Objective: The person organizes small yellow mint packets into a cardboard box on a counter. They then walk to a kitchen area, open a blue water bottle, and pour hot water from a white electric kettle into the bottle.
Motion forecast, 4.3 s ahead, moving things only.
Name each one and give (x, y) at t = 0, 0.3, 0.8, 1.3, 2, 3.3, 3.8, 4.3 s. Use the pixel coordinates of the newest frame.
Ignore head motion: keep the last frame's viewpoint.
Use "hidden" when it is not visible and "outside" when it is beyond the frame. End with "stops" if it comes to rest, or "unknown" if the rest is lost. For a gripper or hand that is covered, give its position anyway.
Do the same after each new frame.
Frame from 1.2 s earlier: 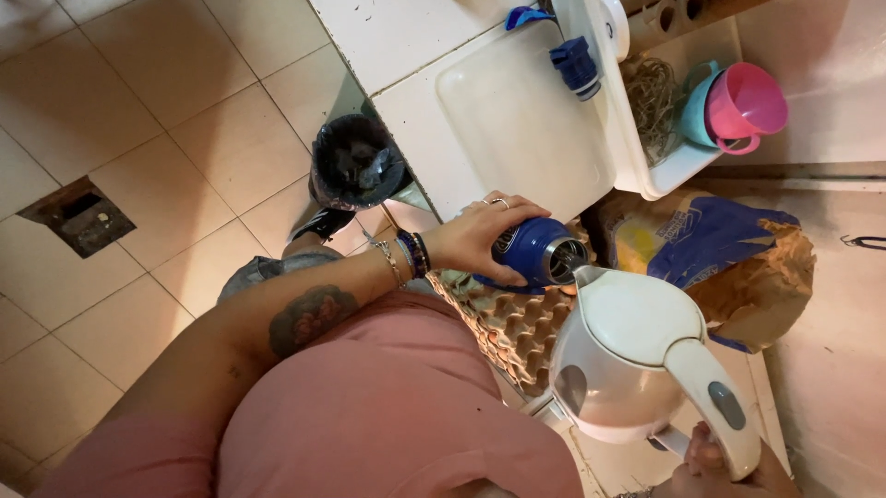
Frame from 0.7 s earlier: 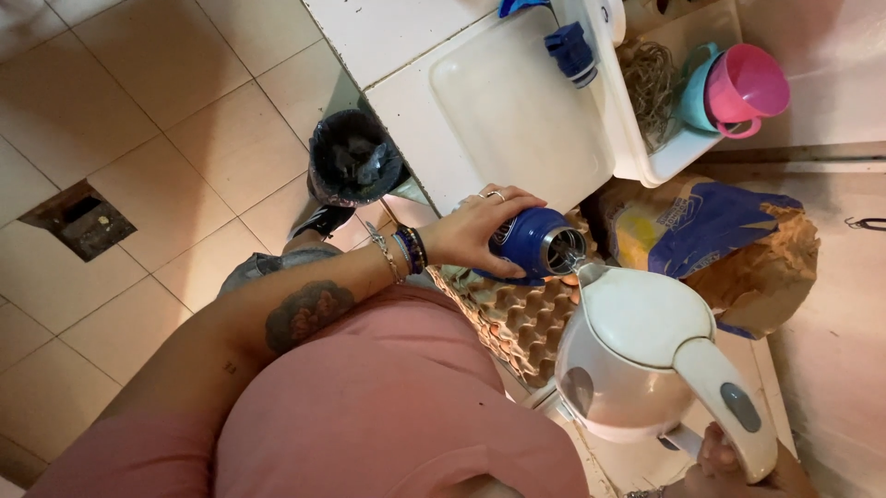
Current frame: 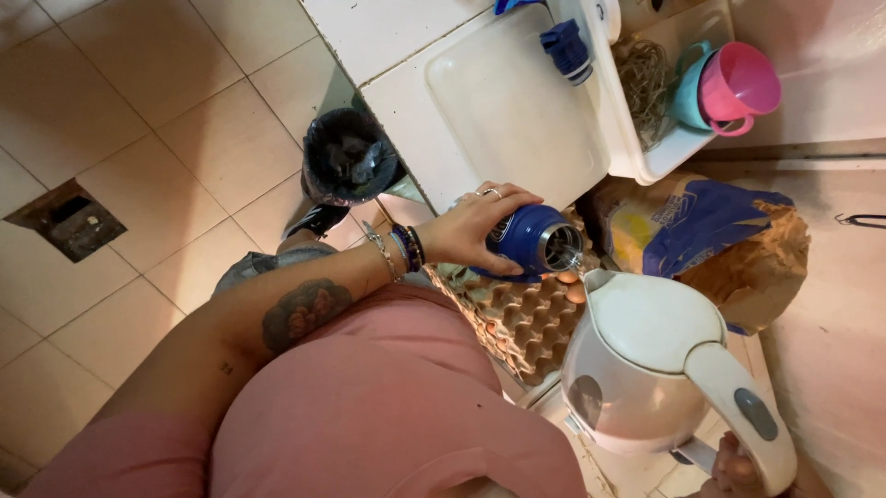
white electric kettle: (644, 361) (649, 365) (651, 363) (658, 365) (665, 365) hidden hidden hidden

